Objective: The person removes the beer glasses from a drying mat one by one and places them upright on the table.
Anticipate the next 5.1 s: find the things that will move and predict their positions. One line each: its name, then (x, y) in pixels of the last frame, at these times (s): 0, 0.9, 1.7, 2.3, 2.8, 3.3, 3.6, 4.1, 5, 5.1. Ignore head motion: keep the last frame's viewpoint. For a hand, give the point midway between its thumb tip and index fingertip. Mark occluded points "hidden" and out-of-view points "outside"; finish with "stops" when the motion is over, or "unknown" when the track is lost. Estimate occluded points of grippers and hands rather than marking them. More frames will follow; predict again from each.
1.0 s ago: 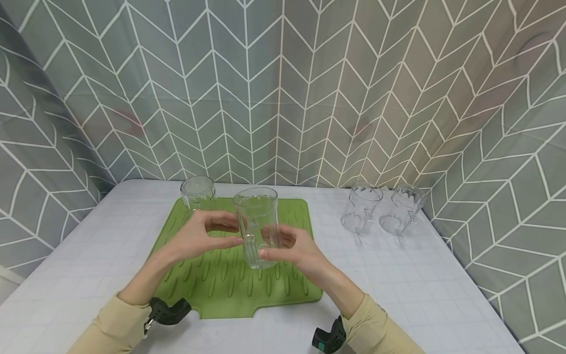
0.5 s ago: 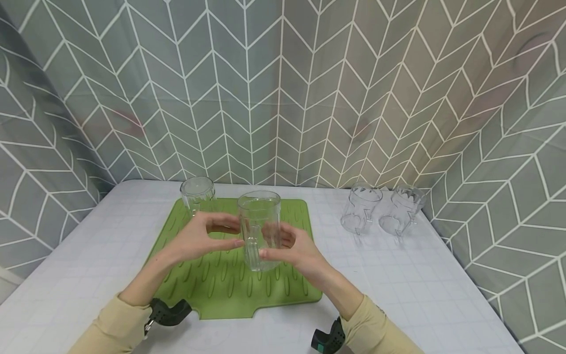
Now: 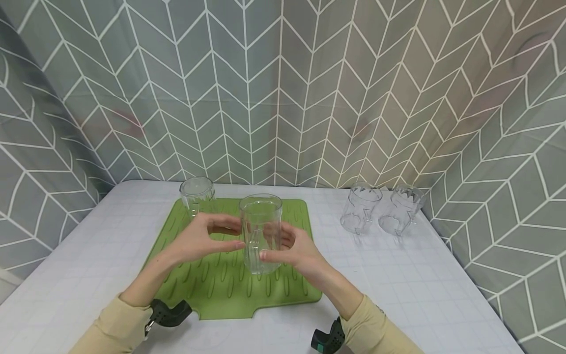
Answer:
clear glass beer mug: (262, 234) (263, 234) (263, 234) (266, 234) (271, 232) (273, 233) (274, 234) (277, 235) (285, 237) (287, 237)
left hand: (240, 237) (240, 236) (182, 184) (150, 196) (157, 214) (161, 215) stops
right hand: (259, 240) (259, 240) (258, 241) (261, 241) (267, 239) (271, 239) (270, 241) (273, 243) (284, 243) (285, 243)

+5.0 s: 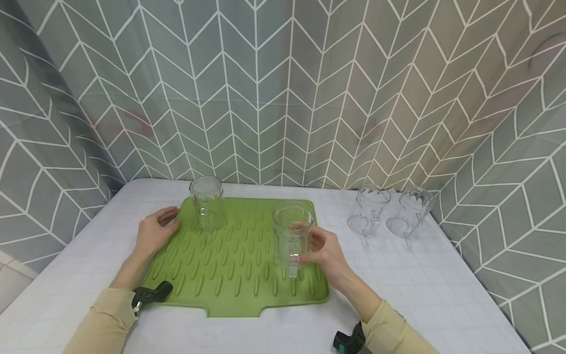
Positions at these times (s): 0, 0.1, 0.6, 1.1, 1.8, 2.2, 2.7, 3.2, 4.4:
clear glass beer mug: (293, 237) (295, 237) (302, 238) (309, 238) (330, 240) (341, 242) (353, 243) (369, 244) (404, 242)
right hand: (292, 243) (293, 243) (300, 243) (308, 245) (329, 249) (339, 248) (352, 248) (368, 250) (406, 244)

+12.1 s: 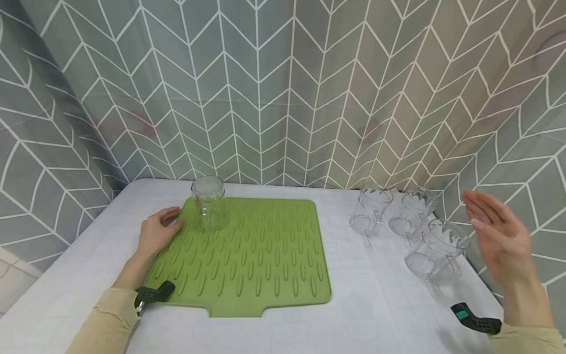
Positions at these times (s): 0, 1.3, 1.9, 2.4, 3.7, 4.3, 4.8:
right hand: (481, 210) (369, 209) (330, 205) (303, 201) (245, 202) (223, 195) (214, 189)

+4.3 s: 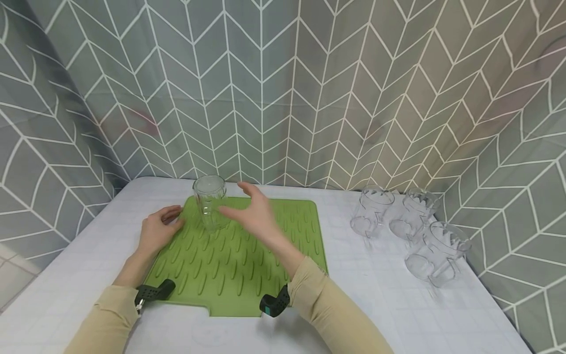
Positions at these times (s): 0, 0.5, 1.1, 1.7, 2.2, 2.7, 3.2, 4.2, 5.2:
right hand: (225, 194) (216, 188) (206, 186) (206, 187) (207, 187) (208, 189) (211, 189) (214, 190) (221, 193)

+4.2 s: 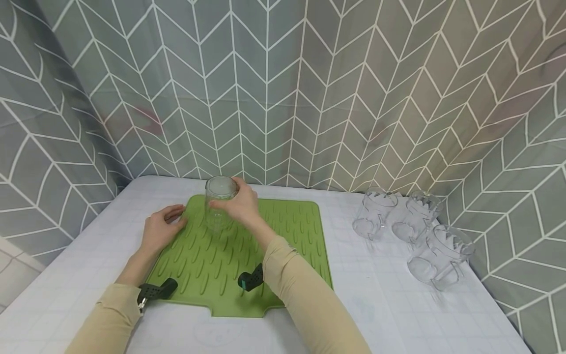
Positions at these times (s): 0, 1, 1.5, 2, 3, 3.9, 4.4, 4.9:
clear glass beer mug: (220, 205) (225, 205) (229, 206) (234, 207) (244, 209) (249, 211) stops
right hand: (217, 190) (224, 193) (231, 195) (239, 199) (255, 207) (259, 212) (261, 215) (264, 215)

